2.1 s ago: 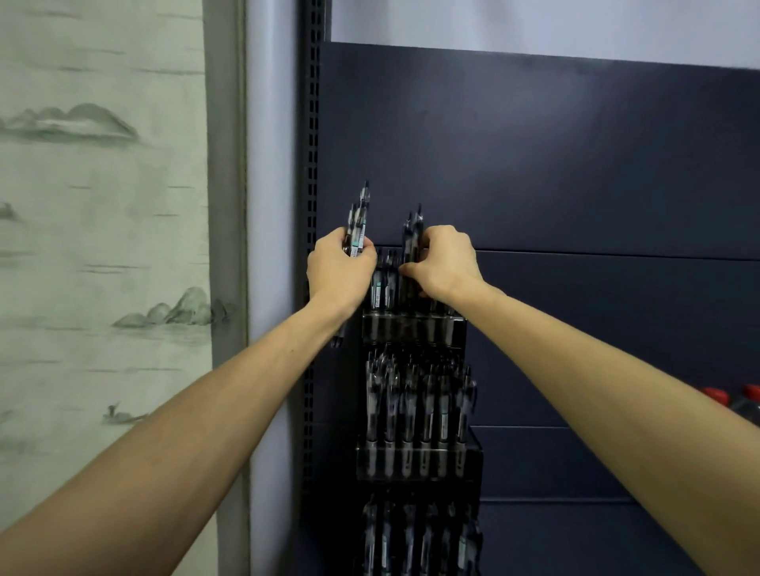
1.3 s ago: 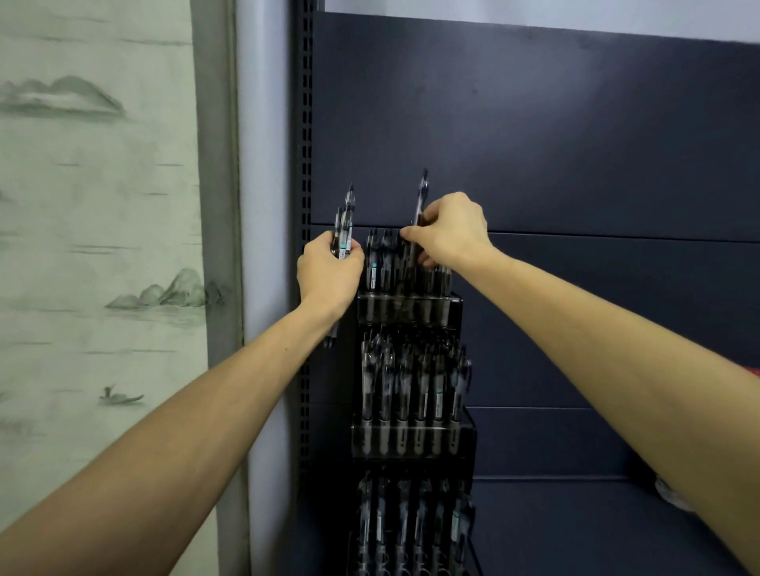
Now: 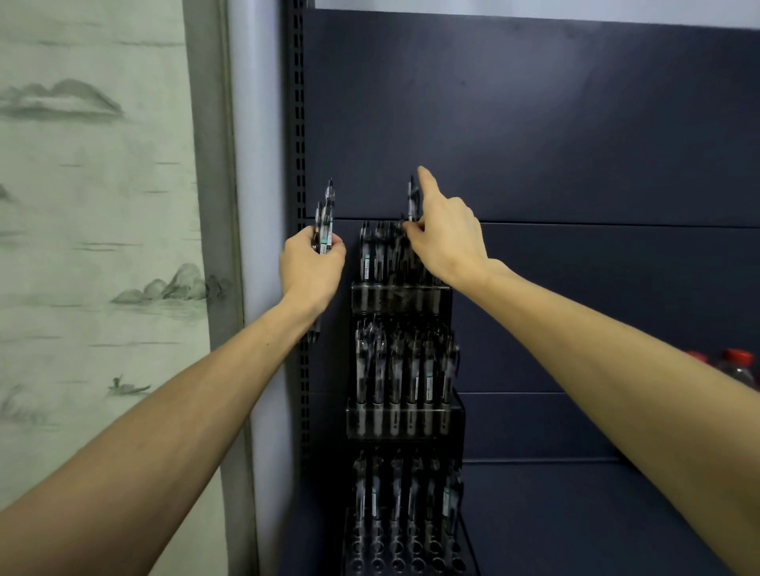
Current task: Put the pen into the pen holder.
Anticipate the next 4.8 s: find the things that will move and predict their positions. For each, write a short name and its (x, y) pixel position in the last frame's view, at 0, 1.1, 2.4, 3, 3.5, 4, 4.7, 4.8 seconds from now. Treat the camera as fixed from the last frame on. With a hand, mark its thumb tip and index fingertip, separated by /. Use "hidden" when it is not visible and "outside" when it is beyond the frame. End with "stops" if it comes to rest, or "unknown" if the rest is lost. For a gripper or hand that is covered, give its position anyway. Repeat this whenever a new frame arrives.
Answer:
bunch of black gel pens: (323, 247) (324, 251) (329, 247) (328, 251) (327, 253) (326, 258) (318, 268) (318, 268)
black gel pen: (413, 220) (406, 245) (399, 252) (394, 255) (394, 255) (392, 255) (384, 260) (383, 260)
left hand: (331, 244)/(332, 251) (332, 248)/(333, 256) (339, 245)/(340, 253) (339, 249)/(339, 255) (336, 250)/(337, 257) (334, 256)/(333, 263) (328, 266)/(328, 271) (326, 265)/(327, 270)
right hand: (412, 223)/(426, 165) (405, 245)/(415, 196) (409, 227)/(395, 216) (419, 224)/(433, 233) (406, 215)/(414, 223) (398, 220)/(415, 226) (382, 215)/(383, 231) (376, 209)/(380, 229)

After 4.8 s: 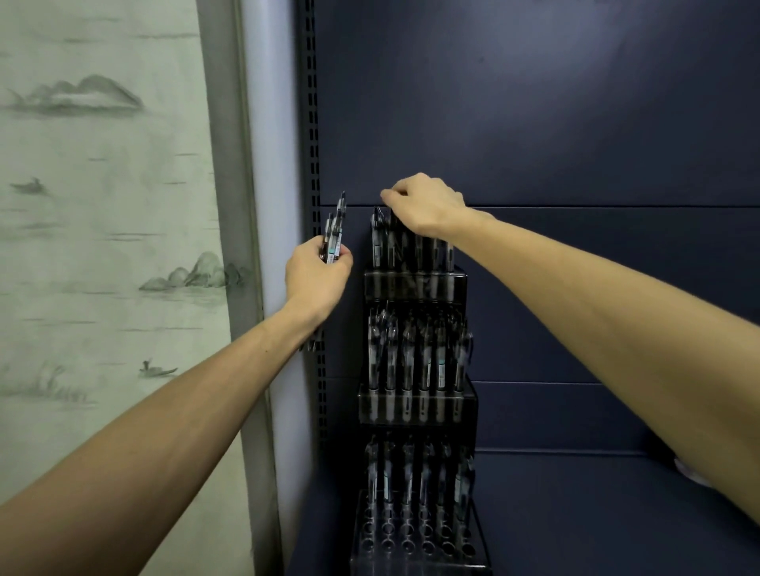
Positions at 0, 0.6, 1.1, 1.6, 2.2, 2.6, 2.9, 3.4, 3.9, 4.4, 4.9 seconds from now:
bunch of black gel pens: (331, 255) (332, 249) (334, 253) (347, 263) (313, 261) (312, 262) (327, 263) (320, 262) (310, 249) (325, 249) (326, 243)
black gel pen: hidden hidden hidden (355, 244) (391, 218) (391, 247) stops
black gel pen: hidden hidden hidden hidden hidden hidden hidden (354, 222) (380, 216) (379, 242) (379, 249)
left hand: (340, 253)/(340, 258) (343, 247)/(342, 252) (343, 250)/(342, 256) (363, 261)/(363, 265) (345, 232)/(328, 260) (348, 235)/(324, 265) (357, 252)/(335, 266) (355, 233)/(334, 263) (315, 239)/(319, 245) (342, 234)/(338, 252) (341, 222)/(334, 260)
right hand: (389, 195)/(394, 216) (374, 200)/(388, 209) (412, 209)/(419, 208) (369, 186)/(373, 208) (392, 174)/(393, 176) (385, 213)/(394, 214) (369, 188)/(383, 198) (372, 178)/(369, 189) (391, 168)/(390, 170) (381, 201)/(383, 205) (383, 203)/(385, 212)

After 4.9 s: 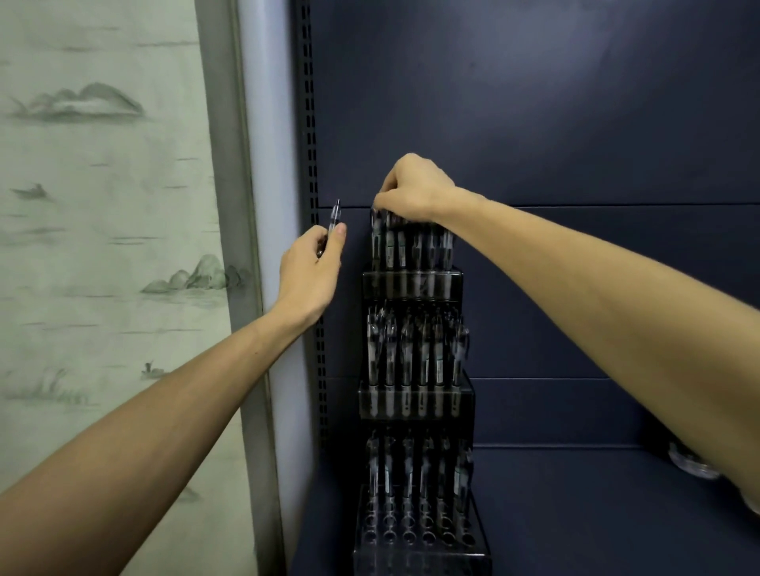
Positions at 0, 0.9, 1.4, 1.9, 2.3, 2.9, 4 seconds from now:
bunch of black gel pens: (325, 243) (350, 251) (321, 251) (319, 252) (327, 257) (328, 254) (334, 253)
black gel pen: hidden (389, 216) (413, 219) (411, 219) (409, 222) (415, 217) (406, 248)
left hand: (340, 223)/(333, 260) (379, 214)/(360, 249) (335, 229)/(330, 237) (330, 260)/(332, 238) (325, 257)/(327, 230) (332, 227)/(323, 217) (348, 218)/(337, 233)
right hand: (380, 205)/(382, 212) (403, 167)/(403, 188) (424, 162)/(421, 174) (417, 161)/(416, 177) (413, 164)/(413, 177) (416, 161)/(416, 170) (393, 223)/(406, 219)

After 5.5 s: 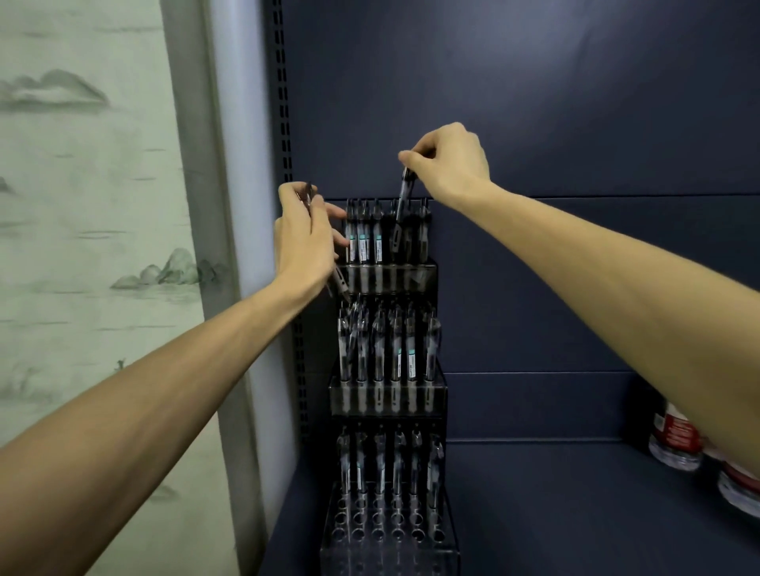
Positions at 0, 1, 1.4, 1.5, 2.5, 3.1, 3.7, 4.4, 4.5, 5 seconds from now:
black gel pen: (401, 208) (392, 239) stops
black gel pen: hidden hidden (347, 240) (357, 240) (412, 206) (413, 217) (407, 240) hidden hidden hidden
black gel pen: hidden hidden hidden hidden hidden hidden hidden (347, 217) (348, 220) (407, 237)
left hand: (312, 197)/(316, 194) (361, 205)/(333, 219) (382, 213)/(352, 231) (391, 209)/(359, 230) (324, 210)/(333, 220) (328, 197)/(329, 209) (323, 200)/(330, 204) (356, 184)/(338, 180) (360, 183)/(342, 186) (363, 263)/(369, 267)
right hand: (406, 150)/(409, 169) (381, 198)/(398, 211) (365, 190)/(370, 205) (368, 193)/(370, 204) (421, 153)/(418, 168) (423, 164)/(421, 179) (407, 196)/(408, 200) (344, 229)/(354, 228) (348, 231)/(356, 232) (401, 245)/(409, 244)

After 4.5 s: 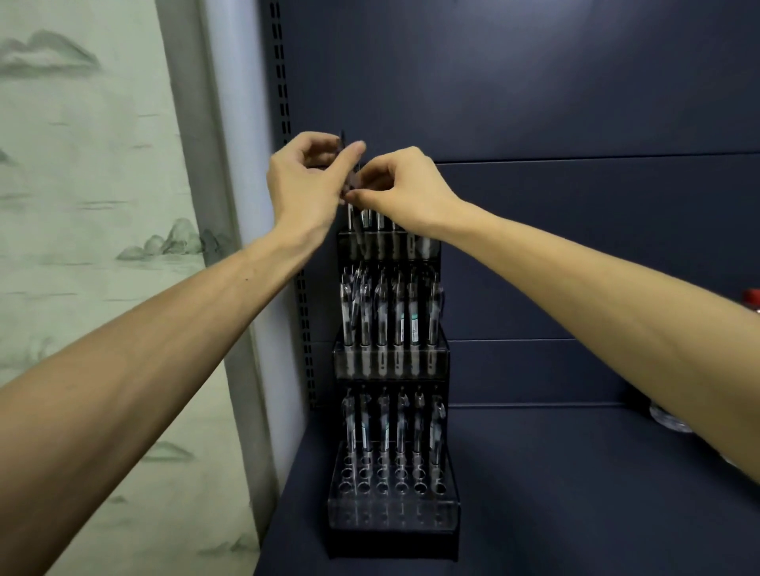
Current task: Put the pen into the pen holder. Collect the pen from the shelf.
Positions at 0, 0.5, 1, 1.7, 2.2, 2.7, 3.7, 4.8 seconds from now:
black gel pen: (349, 184) (409, 200) (442, 217) (441, 212) (471, 250) (444, 399) (437, 445) hidden
left hand: (360, 143)/(342, 148) (365, 229)/(371, 234) (367, 248)/(364, 262) (351, 263)/(354, 270) (312, 277)/(303, 292) (365, 372)/(364, 397) (391, 428)/(391, 456) outside
right hand: (349, 195)/(358, 197) (404, 209)/(411, 208) (438, 216)/(443, 219) (436, 213)/(440, 213) (467, 255)/(469, 258) (442, 401)/(447, 399) (432, 456)/(443, 459) outside

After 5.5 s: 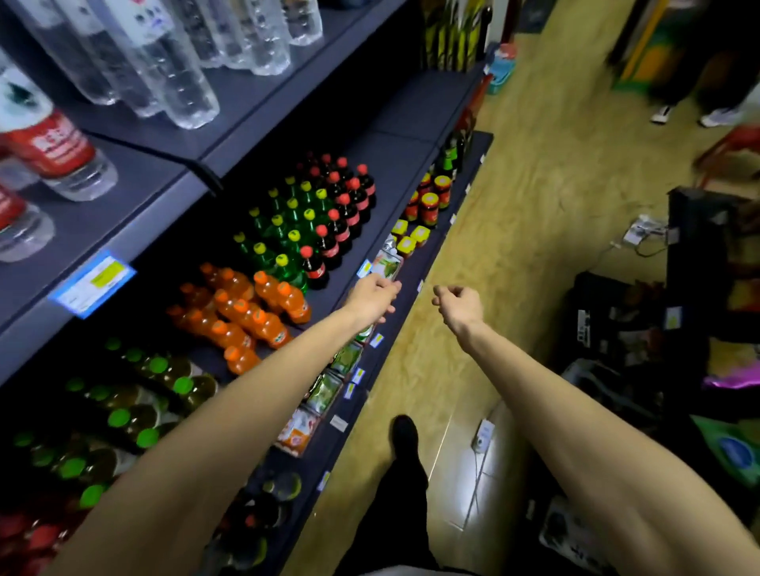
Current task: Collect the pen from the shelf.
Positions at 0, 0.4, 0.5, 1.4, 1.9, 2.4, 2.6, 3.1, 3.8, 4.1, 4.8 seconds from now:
left hand: (397, 280)/(393, 287) (423, 183)/(421, 189) (430, 164)/(429, 170) (499, 33)/(500, 40) outside/(513, 0) outside outside outside outside outside outside
right hand: (437, 286)/(433, 297) (474, 210)/(468, 218) (478, 190)/(472, 198) (519, 52)/(519, 57) outside/(523, 0) outside outside outside outside outside outside

